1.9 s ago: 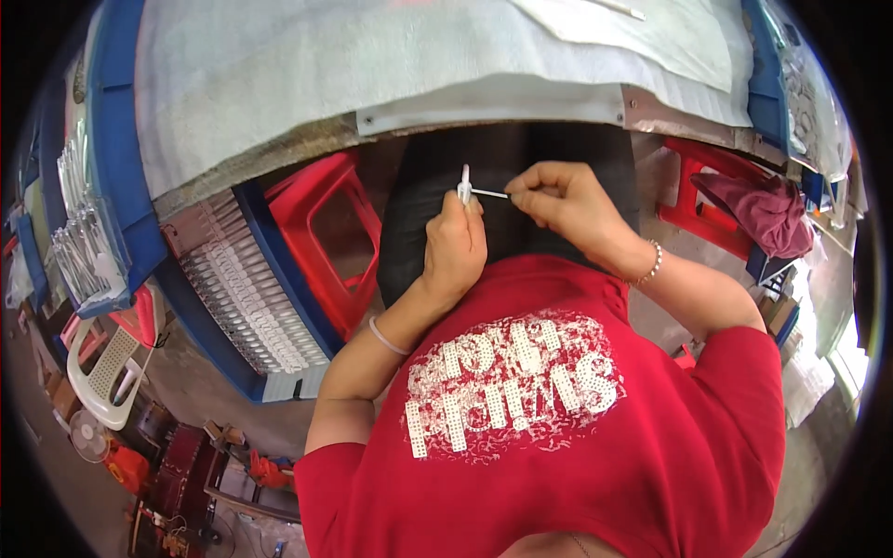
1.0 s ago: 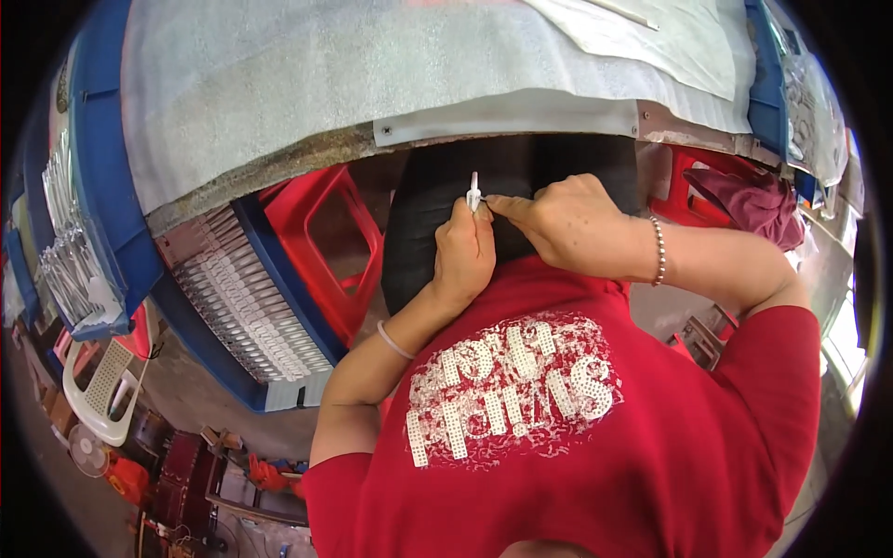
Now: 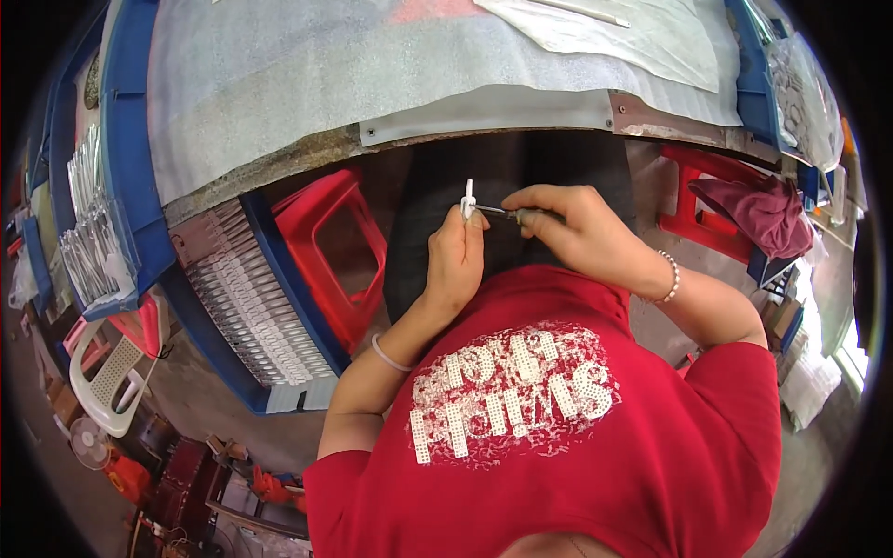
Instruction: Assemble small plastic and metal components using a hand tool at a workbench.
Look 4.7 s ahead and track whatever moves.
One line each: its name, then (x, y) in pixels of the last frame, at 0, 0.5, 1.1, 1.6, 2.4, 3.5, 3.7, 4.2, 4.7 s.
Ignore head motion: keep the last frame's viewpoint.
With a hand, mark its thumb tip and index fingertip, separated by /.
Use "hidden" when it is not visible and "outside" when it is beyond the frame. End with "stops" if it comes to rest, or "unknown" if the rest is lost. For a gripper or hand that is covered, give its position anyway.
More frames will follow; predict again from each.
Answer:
metal drawing compass with white head: (467, 206) (472, 208) (475, 206) (470, 203) (467, 205) (468, 203) (470, 202) (464, 215) (497, 233)
small screwdriver with wrapped handle: (519, 215) (510, 212) (518, 215) (525, 218) (488, 212) (478, 198) (484, 204) (502, 213) (522, 224)
left hand: (477, 219)/(480, 227) (482, 214)/(480, 221) (481, 215)/(479, 220) (477, 213)/(480, 221) (477, 214)/(479, 223) (476, 211)/(479, 217) (477, 214)/(479, 217) (477, 232)/(488, 220) (491, 248)/(494, 238)
right hand: (528, 236)/(510, 209) (531, 238)/(499, 210) (533, 240)/(495, 210) (530, 237)/(516, 205) (521, 237)/(507, 217) (517, 225)/(492, 202) (510, 211)/(488, 190) (491, 264)/(489, 265) (479, 278)/(494, 290)

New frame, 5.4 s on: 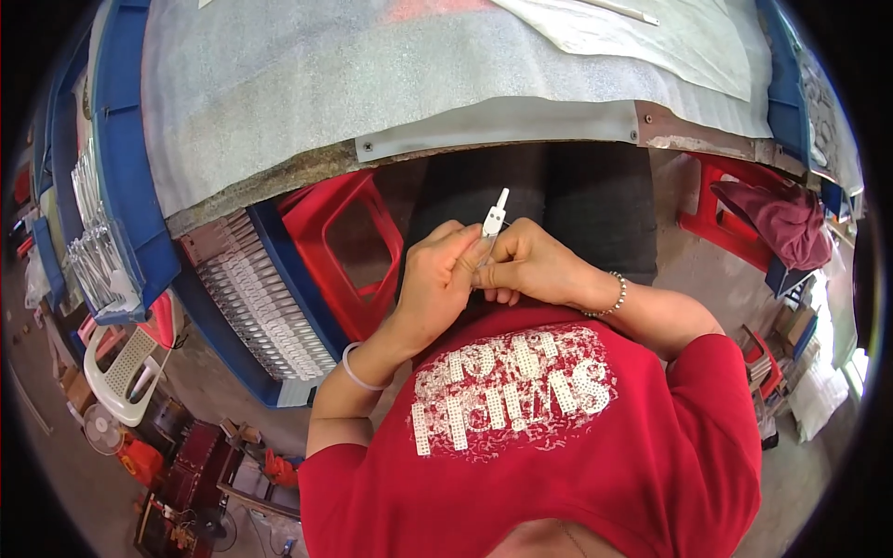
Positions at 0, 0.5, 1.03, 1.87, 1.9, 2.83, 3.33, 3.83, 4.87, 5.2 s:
metal drawing compass with white head: (490, 233) (481, 243) (472, 241) (455, 237) (455, 236) (488, 222) (488, 215) (492, 211) (479, 204) (481, 208)
small screwdriver with wrapped handle: (533, 238) (533, 238) (533, 238) (534, 239) (534, 239) (528, 236) (552, 228) (550, 220) (514, 217) (514, 220)

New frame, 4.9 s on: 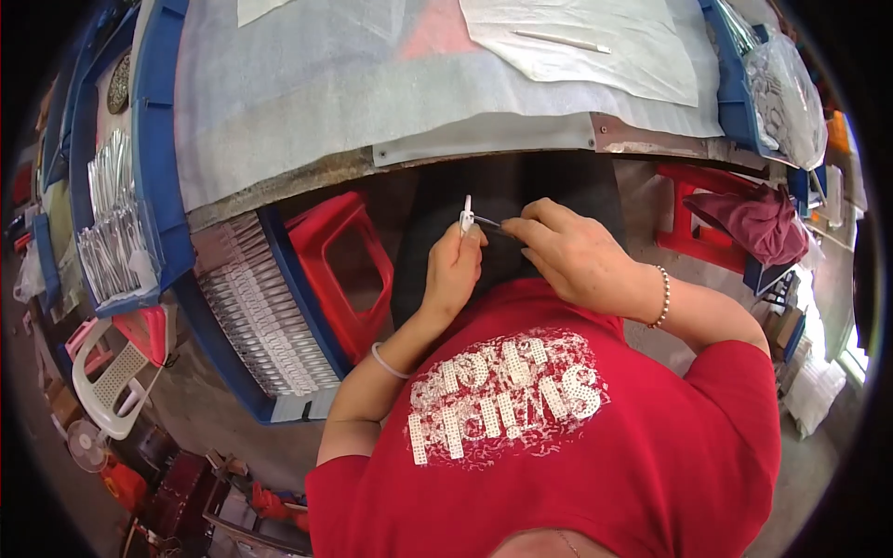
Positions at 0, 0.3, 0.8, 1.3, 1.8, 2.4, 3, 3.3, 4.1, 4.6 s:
metal drawing compass with white head: (466, 220) (468, 223) (469, 223) (470, 222) (469, 222) (458, 228) (491, 247) (488, 244) (484, 251) (469, 239)
small screwdriver with wrapped handle: (497, 226) (498, 230) (524, 226) (522, 234) (485, 226) (505, 225) (522, 237) stops
left hand: (476, 234)/(481, 247) (477, 233)/(484, 247) (480, 231)/(477, 240) (475, 232)/(477, 236) (474, 232)/(477, 237) (465, 234)/(484, 245) (484, 257)/(484, 247) (481, 251)/(481, 242) (477, 263)/(477, 254) (462, 250)/(463, 240)
right hand: (534, 256)/(515, 226) (537, 254)/(515, 229) (513, 235)/(504, 214) (512, 239)/(493, 222) (518, 241)/(496, 223) (529, 232)/(516, 211) (475, 286)/(488, 300) (474, 281)/(482, 295) (472, 290)/(483, 304) (457, 276)/(465, 290)

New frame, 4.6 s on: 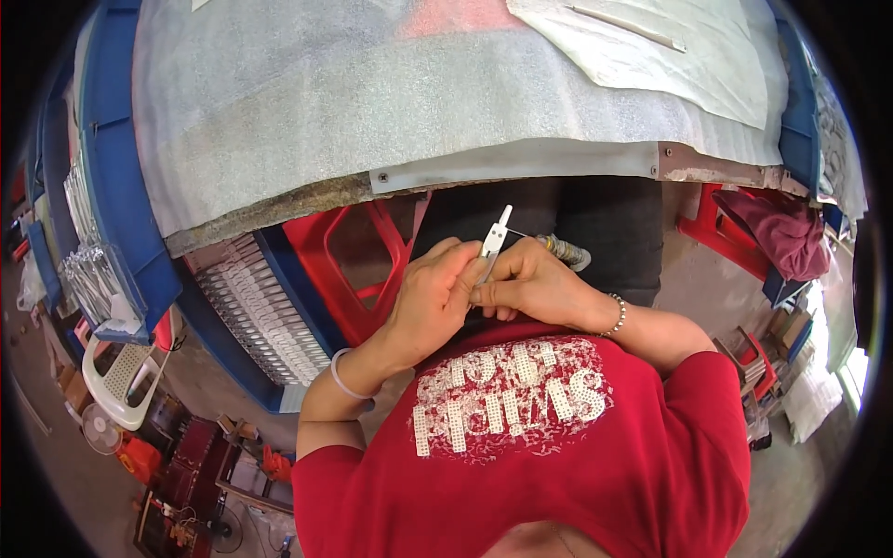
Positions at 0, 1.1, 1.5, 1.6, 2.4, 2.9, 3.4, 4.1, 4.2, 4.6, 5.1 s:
metal drawing compass with white head: (491, 250) (475, 265) (478, 263) (483, 262) (538, 270) hidden hidden (536, 286) (534, 284) (525, 275) (532, 294)
small white wiping cloth: hidden hidden hidden hidden hidden (538, 280) (551, 284) (588, 244) (546, 281) (569, 235) (574, 235)
left hand: (482, 264)/(484, 250) (461, 264)/(497, 263) (464, 272)/(493, 262) (475, 275)/(493, 266) (525, 289)/(527, 261) (527, 304)/(543, 280) (532, 302)/(535, 285) (524, 307)/(524, 293) (520, 303)/(524, 284) (502, 293)/(511, 269) (521, 313)/(533, 295)
right hand: (475, 294)/(483, 307) (494, 293)/(495, 309) (616, 271)/(599, 278) (646, 274)/(632, 271) (821, 157)/(822, 157) (561, 311)/(568, 301) (579, 293)/(567, 286) (578, 294)/(572, 290) (567, 306)/(559, 301) (566, 280)/(556, 274) (569, 275)/(565, 272)

